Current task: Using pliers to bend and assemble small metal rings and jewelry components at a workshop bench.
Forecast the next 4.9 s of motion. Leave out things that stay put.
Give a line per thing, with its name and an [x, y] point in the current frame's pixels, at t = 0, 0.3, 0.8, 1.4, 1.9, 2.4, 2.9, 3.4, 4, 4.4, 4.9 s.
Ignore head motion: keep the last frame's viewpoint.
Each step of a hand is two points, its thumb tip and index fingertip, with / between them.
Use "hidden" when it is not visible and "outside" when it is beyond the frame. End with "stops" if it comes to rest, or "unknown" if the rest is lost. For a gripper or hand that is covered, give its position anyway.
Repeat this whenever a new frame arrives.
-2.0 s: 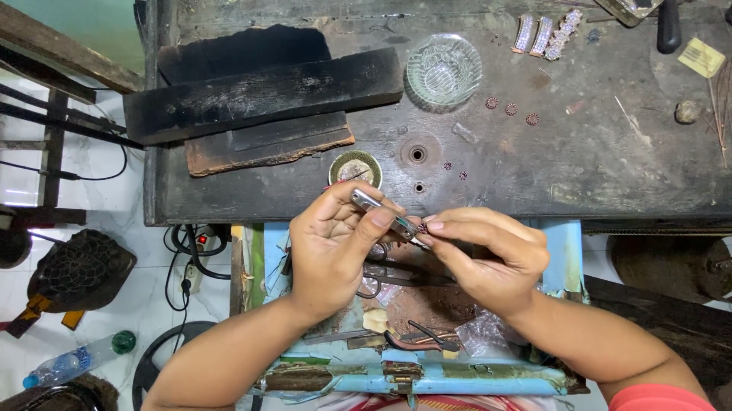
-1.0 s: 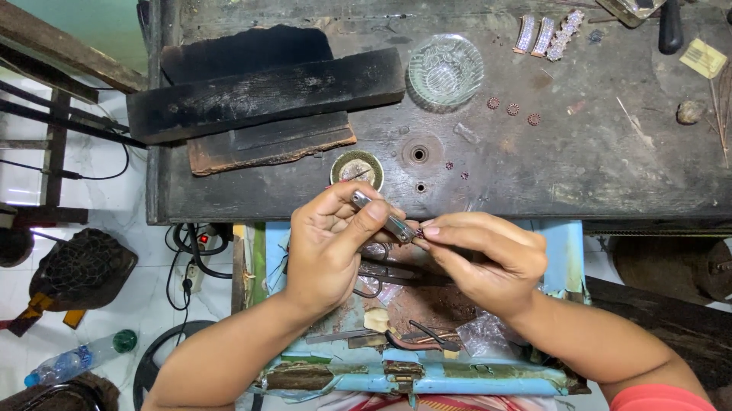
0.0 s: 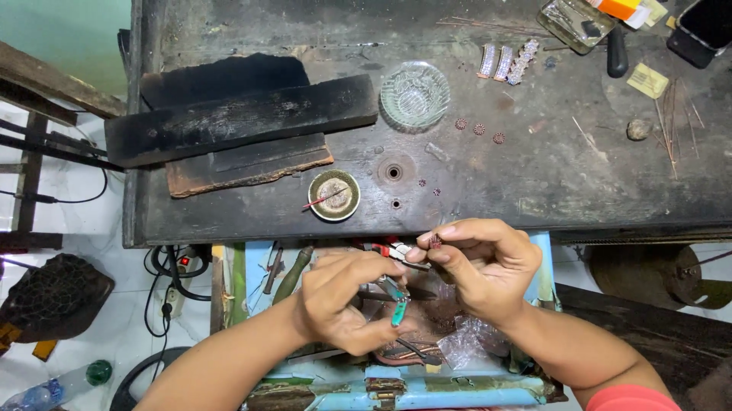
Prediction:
metal nail clipper with teal lever: [396, 297] [400, 294] [405, 290] [404, 283] [409, 285] [385, 258] [372, 243] [365, 242] stops
small reddish flower-shaped jewelry piece: [435, 242] [438, 242] [437, 243] [443, 241] [445, 241] [438, 237] [434, 235] [414, 239] [407, 244] [406, 245] [417, 240]
left hand: [411, 324]/[401, 269] [415, 316]/[403, 268] [421, 315]/[404, 262] [419, 305]/[402, 257] [426, 307]/[405, 267] [394, 293]/[382, 225] [364, 261]/[360, 227] [362, 256]/[355, 224] [371, 259]/[359, 228] [372, 261]/[360, 230] [372, 265]/[355, 227]
right hand: [435, 245]/[446, 238] [441, 248]/[455, 231] [447, 253]/[454, 225] [449, 252]/[449, 236] [454, 250]/[454, 227] [445, 248]/[440, 230] [434, 245]/[441, 231] [416, 247]/[420, 236] [410, 250]/[419, 243] [410, 250]/[418, 245] [417, 246]/[429, 232]

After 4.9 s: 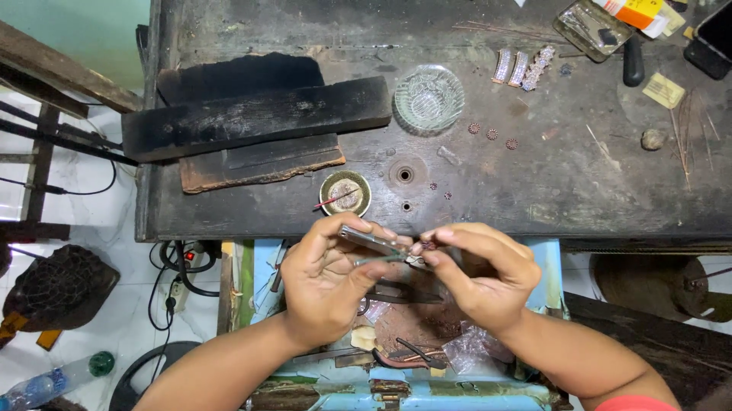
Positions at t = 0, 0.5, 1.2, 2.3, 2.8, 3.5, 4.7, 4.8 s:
metal nail clipper with teal lever: [379, 245] [420, 348] [421, 338] [431, 336] [426, 341] [415, 327] [254, 238] [308, 281]
small reddish flower-shaped jewelry piece: [429, 244] [476, 233] [474, 231] [472, 220] [468, 225] hidden hidden hidden
left hand: [385, 268]/[369, 229] [416, 353]/[412, 327] [419, 360]/[414, 330] [430, 366]/[422, 332] [426, 363]/[420, 333] [411, 344]/[413, 313] [215, 274]/[269, 189] [331, 298]/[360, 242]
right hand: [429, 250]/[442, 236] [483, 239]/[485, 218] [483, 237]/[481, 215] [482, 227]/[479, 202] [481, 232]/[472, 194] [567, 171]/[568, 161] [474, 191]/[476, 154] [485, 195]/[490, 158]

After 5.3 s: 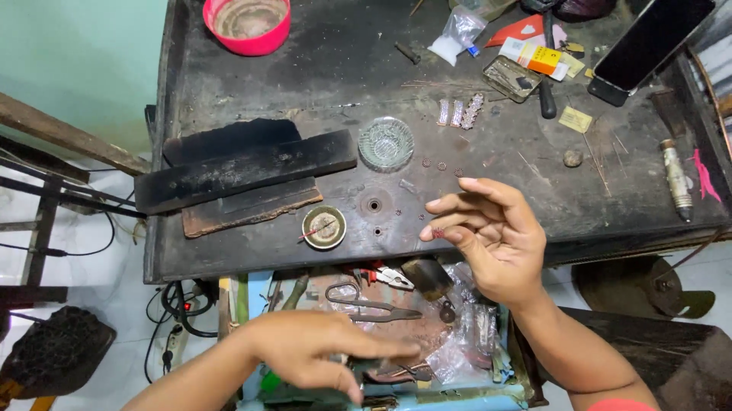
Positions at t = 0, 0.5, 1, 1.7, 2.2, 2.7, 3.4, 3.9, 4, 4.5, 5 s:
metal nail clipper with teal lever: [285, 309] [285, 358] [331, 232] [375, 242] [398, 276] [390, 332] stops
small reddish flower-shaped jewelry piece: [437, 233] [442, 248] [423, 248] [423, 251] [433, 211] [411, 208] hidden hidden hidden hidden hidden
small olive-green cup: [324, 227] [324, 227] [324, 227] [324, 227] [324, 227] [324, 227] [324, 227] [325, 225] [325, 225] [348, 234] [355, 237]
thin red applicator stick: [316, 232] [316, 232] [316, 232] [316, 232] [316, 232] [316, 232] [316, 232] [325, 224] [326, 222] [347, 234] [352, 237]
left hand: [363, 394]/[418, 351] [284, 391]/[350, 364] [352, 265]/[330, 206] [387, 260]/[376, 229] [411, 299]/[407, 263] [386, 342]/[394, 317] [389, 320]/[396, 296] [345, 246]/[317, 202] [343, 245]/[319, 202] [361, 252]/[344, 211] [369, 262]/[346, 213]
right hand: [449, 230]/[463, 187] [453, 244]/[468, 220] [423, 254]/[427, 246] [423, 256]/[433, 248] [439, 215]/[439, 208] [415, 210]/[411, 206] [403, 216]/[396, 202] [398, 218]/[393, 191] [398, 215]/[393, 189] [381, 234]/[374, 210] [383, 230]/[374, 206]

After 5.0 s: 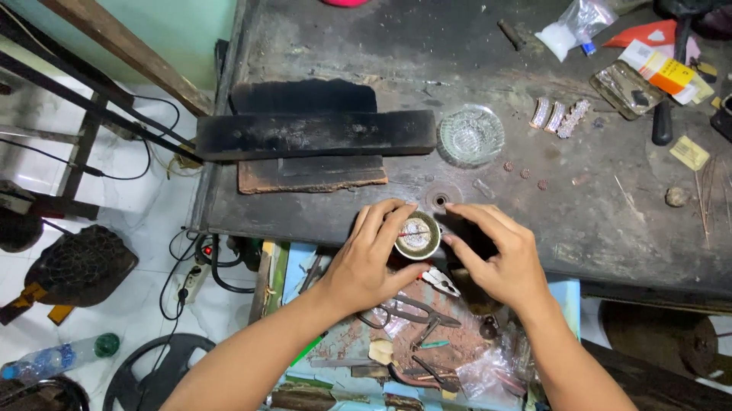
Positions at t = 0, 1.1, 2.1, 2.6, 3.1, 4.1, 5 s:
small olive-green cup: [416, 235] [419, 231] outside outside outside outside [348, 188]
thin red applicator stick: [412, 234] [410, 231] hidden hidden hidden hidden [342, 183]
left hand: [426, 265]/[414, 208] [422, 257]/[411, 206] outside outside outside outside [357, 207]/[335, 183]
right hand: [450, 235]/[447, 208] [477, 207]/[482, 186] [485, 209]/[494, 183] [479, 207]/[488, 180] [479, 206]/[487, 181] [480, 208]/[489, 180] [467, 223]/[470, 202]

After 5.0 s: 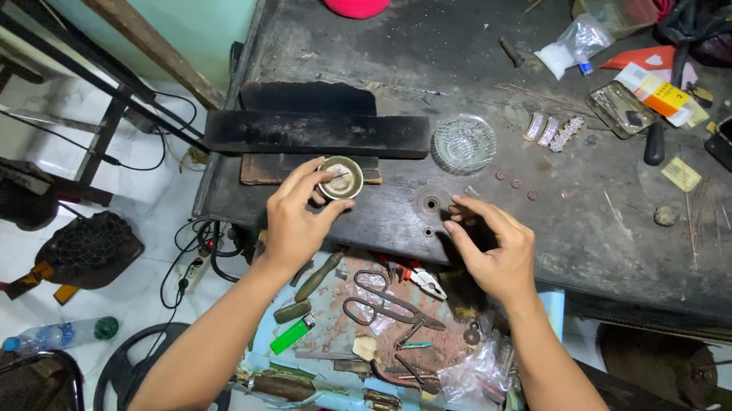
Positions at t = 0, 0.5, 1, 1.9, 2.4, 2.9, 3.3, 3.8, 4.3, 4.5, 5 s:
small olive-green cup: [340, 178] [363, 201] [408, 271] [402, 276] [399, 269] [398, 269] [399, 271] [398, 269] [397, 236] [403, 235] [404, 235]
thin red applicator stick: [337, 176] [355, 198] [403, 266] [399, 272] [396, 266] [396, 266] [396, 267] [396, 267] [394, 228] [400, 229] [393, 227]
left hand: [348, 198]/[329, 174] [373, 227]/[353, 199] [414, 305]/[401, 267] [398, 304]/[399, 268] [399, 300]/[396, 261] [400, 302]/[394, 261] [400, 302]/[396, 262] [400, 301]/[393, 262] [403, 266]/[391, 220] [409, 268]/[396, 215] [381, 236]/[383, 221]
right hand: [451, 219]/[454, 199] [455, 225]/[451, 201] [478, 292]/[465, 247] [462, 338]/[460, 309] [462, 338]/[461, 309] [463, 338]/[461, 309] [462, 338]/[460, 308] [460, 342]/[460, 309] [455, 341]/[459, 312] [455, 341]/[455, 313] [474, 254]/[477, 239]

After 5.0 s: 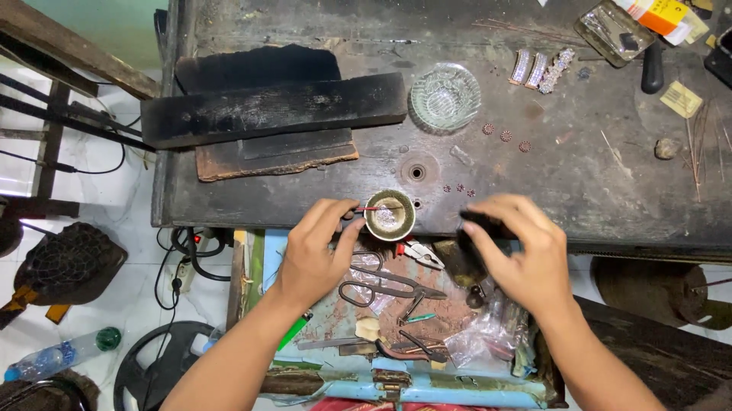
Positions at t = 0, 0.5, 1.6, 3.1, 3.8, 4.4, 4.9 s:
long black block: [274, 111] [267, 110] [302, 131] stops
charred broken clay tile: [268, 119] [262, 117] [297, 132] [289, 128] stops
clear cut-glass bowl: [444, 98] [444, 98] [463, 103] [457, 62] stops
left hand: [364, 221]/[363, 205] [268, 180]/[218, 163] [280, 179]/[221, 154] [306, 184]/[276, 155] stops
right hand: [467, 225]/[468, 210] [344, 67]/[340, 38] [462, 146]/[451, 55] [364, 134]/[360, 131] [372, 135]/[362, 117] [438, 122]/[428, 108] [454, 182]/[449, 172]

